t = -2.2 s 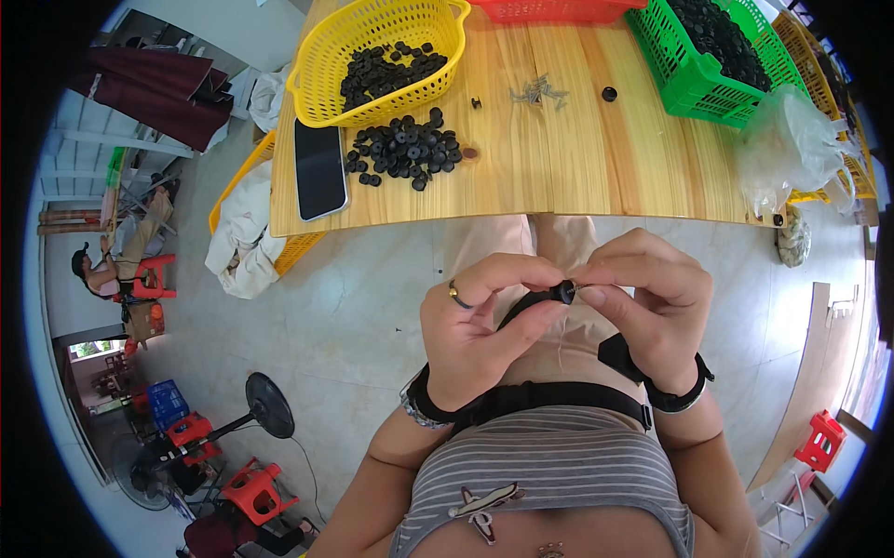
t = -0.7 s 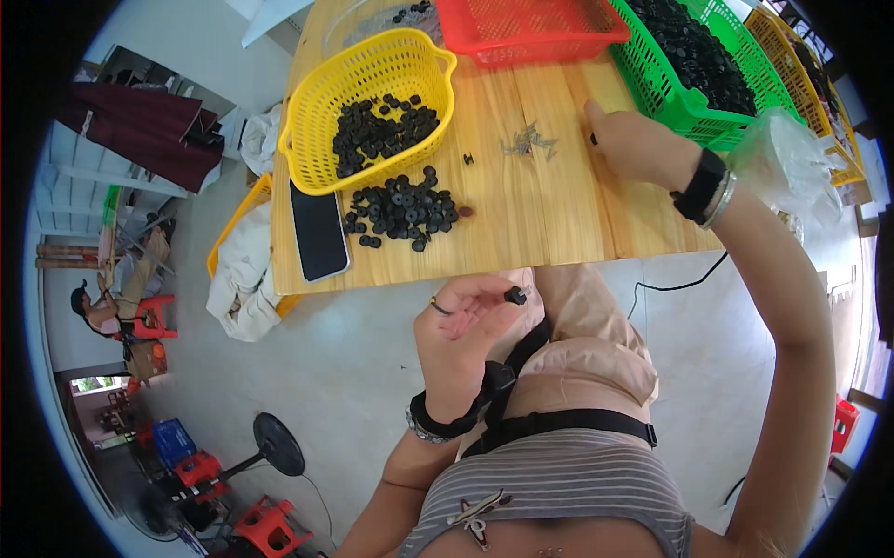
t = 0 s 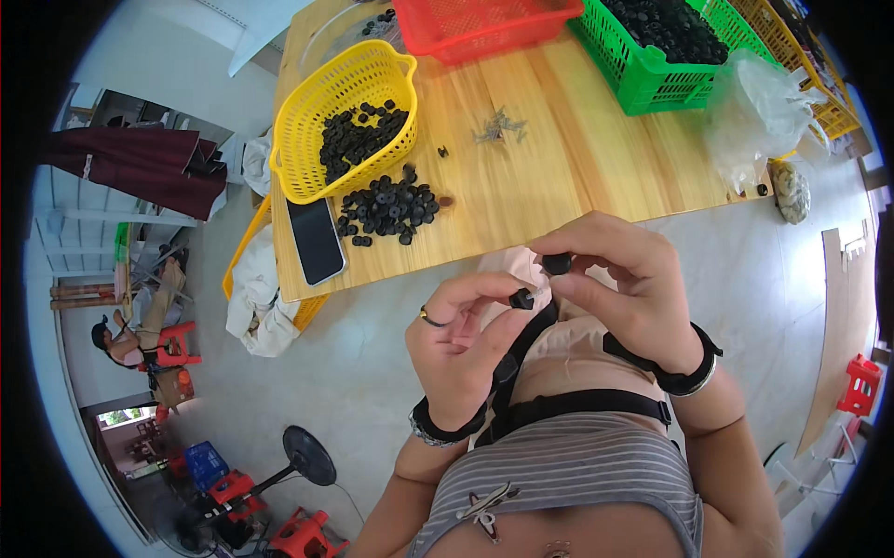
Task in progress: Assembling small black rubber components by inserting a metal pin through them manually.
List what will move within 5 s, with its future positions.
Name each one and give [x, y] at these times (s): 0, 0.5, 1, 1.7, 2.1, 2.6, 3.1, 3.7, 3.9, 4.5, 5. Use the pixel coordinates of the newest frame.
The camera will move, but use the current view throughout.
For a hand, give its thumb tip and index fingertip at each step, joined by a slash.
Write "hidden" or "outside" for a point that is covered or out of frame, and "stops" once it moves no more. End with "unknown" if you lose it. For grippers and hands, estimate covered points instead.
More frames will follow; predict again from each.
black round plug piece: [521, 299] [552, 330] [551, 323] [546, 297] [541, 292] [540, 290] [540, 290] [536, 290] [539, 292] [527, 293] [551, 303]
black round cap: [556, 262] [562, 308] [558, 315] [540, 306] [524, 300] [509, 296] [521, 283] [540, 283] [546, 283] [539, 281] [534, 280]
small metal spring pin: hidden hidden hidden [556, 297] [550, 292] [545, 288] [549, 279] [551, 280] [556, 282] [543, 286] [561, 288]
left hand: [522, 319]/[507, 280] [554, 347]/[535, 318] [552, 339]/[540, 310] [535, 311]/[535, 274] [519, 302]/[531, 268] [516, 298]/[529, 269] [515, 296]/[532, 267] [511, 297]/[527, 270] [515, 300]/[530, 268] [509, 302]/[521, 277] [546, 328]/[527, 297]
right hand: [558, 280]/[540, 245] [573, 320]/[577, 274] [568, 325]/[572, 286] [568, 312]/[556, 281] [564, 304]/[542, 270] [562, 299]/[532, 269] [569, 289]/[539, 257] [571, 282]/[564, 262] [563, 288]/[561, 266] [566, 289]/[565, 273] [591, 265]/[553, 258]

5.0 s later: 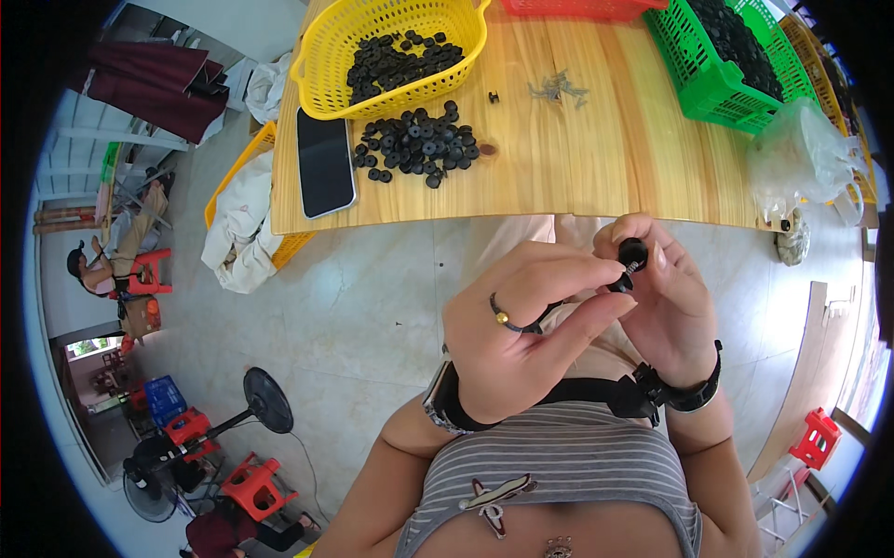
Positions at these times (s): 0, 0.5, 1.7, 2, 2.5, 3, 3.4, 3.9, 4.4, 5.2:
black round plug piece: [619, 282] [622, 278] [607, 290] [612, 292] [607, 301] [606, 289] [616, 291] [619, 282] [684, 164] hidden
black round cap: [633, 252] [631, 259] [618, 297] [626, 299] [624, 300] [622, 293] [625, 301] [628, 292] [692, 170] hidden
left hand: [602, 308]/[601, 270] [605, 299]/[604, 267] [625, 334]/[614, 245] [626, 337]/[621, 256] [613, 322]/[620, 270] [604, 318]/[614, 253] [658, 354]/[643, 240] [652, 315]/[647, 231] [611, 252]/[591, 186] [493, 178]/[493, 151]
right hand: [664, 252]/[622, 234] [653, 263]/[619, 237] [640, 309]/[593, 274] [648, 298]/[604, 264] [640, 295]/[587, 269] [645, 290]/[581, 275] [628, 313]/[593, 282] [618, 303]/[603, 275] [688, 182]/[674, 151] [542, 223]/[539, 175]

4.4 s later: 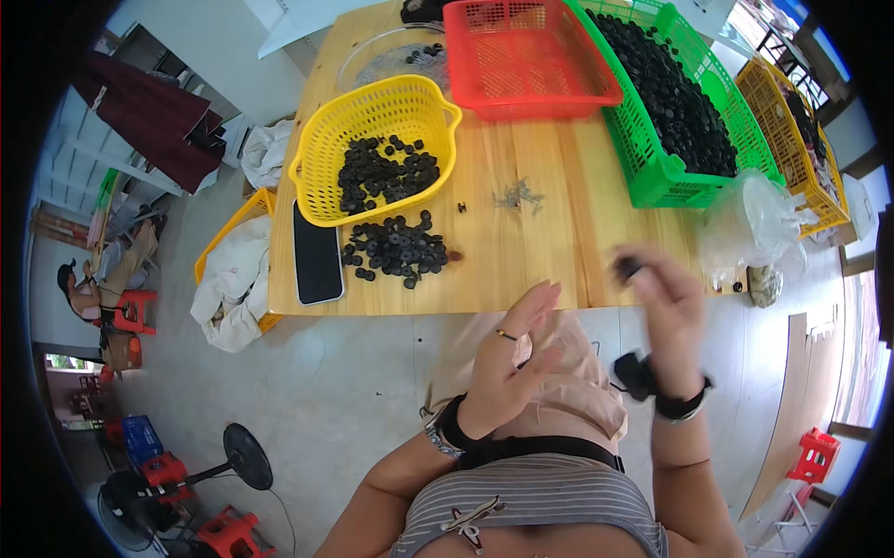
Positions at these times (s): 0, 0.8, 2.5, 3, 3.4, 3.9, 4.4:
handful of small black caps: [425, 53] [425, 53] [425, 53] [426, 49] [434, 57] [441, 63] [430, 53]
left hand: [557, 345]/[547, 287] [467, 275]/[466, 254] [351, 300]/[325, 291] [349, 293]/[330, 291] [352, 304]/[342, 299] stops
right hand: [627, 281]/[616, 256] [510, 312]/[507, 271] [447, 46]/[445, 44] [429, 43]/[425, 40] [446, 37]/[446, 38] [453, 57]/[452, 49] [434, 40]/[442, 38]

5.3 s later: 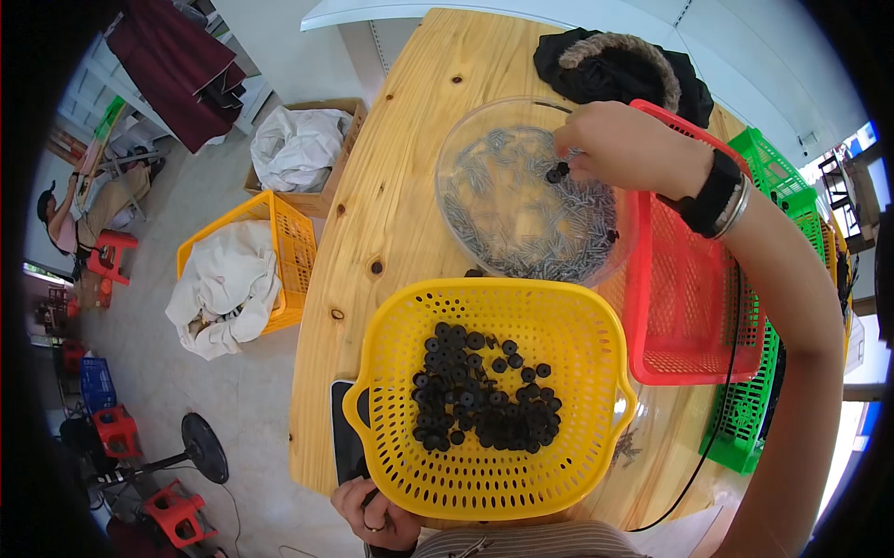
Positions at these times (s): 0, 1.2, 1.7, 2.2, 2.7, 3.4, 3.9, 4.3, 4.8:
handful of small black caps: [559, 172] [557, 175] [568, 157] hidden hidden hidden hidden hidden [645, 503]
left hand: [397, 498]/[387, 489] [396, 497]/[387, 487] [398, 498]/[388, 488] [395, 498]/[387, 487] [391, 496]/[384, 484] [393, 483]/[399, 479] [417, 484]/[383, 464] [435, 492]/[385, 448] outside
right hand: [585, 163]/[575, 150] [570, 175]/[569, 156] [578, 166]/[588, 153] [621, 210]/[618, 203] [613, 219]/[611, 212] [675, 253]/[671, 222] [610, 459]/[615, 430] [568, 480]/[594, 444] [603, 507]/[645, 458]

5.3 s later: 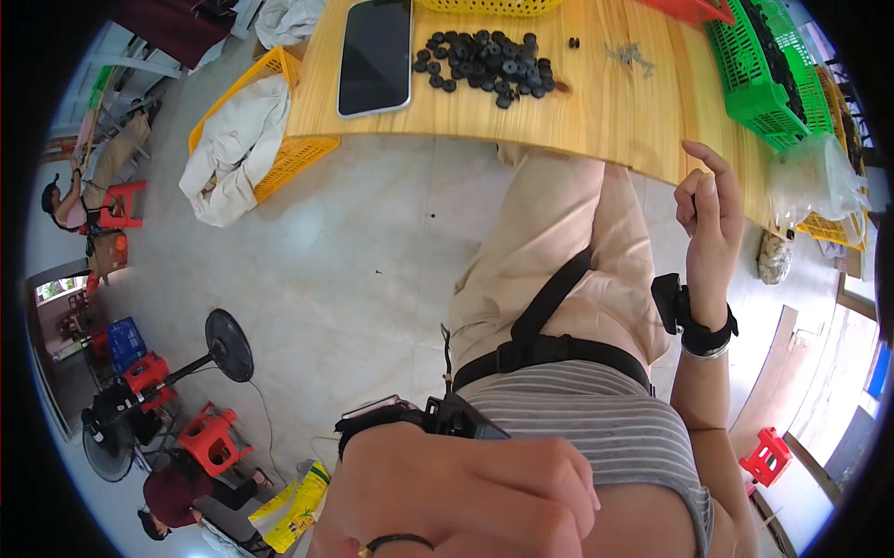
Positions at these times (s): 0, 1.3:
right hand: [701, 172]/[685, 149] [694, 241]/[694, 217]

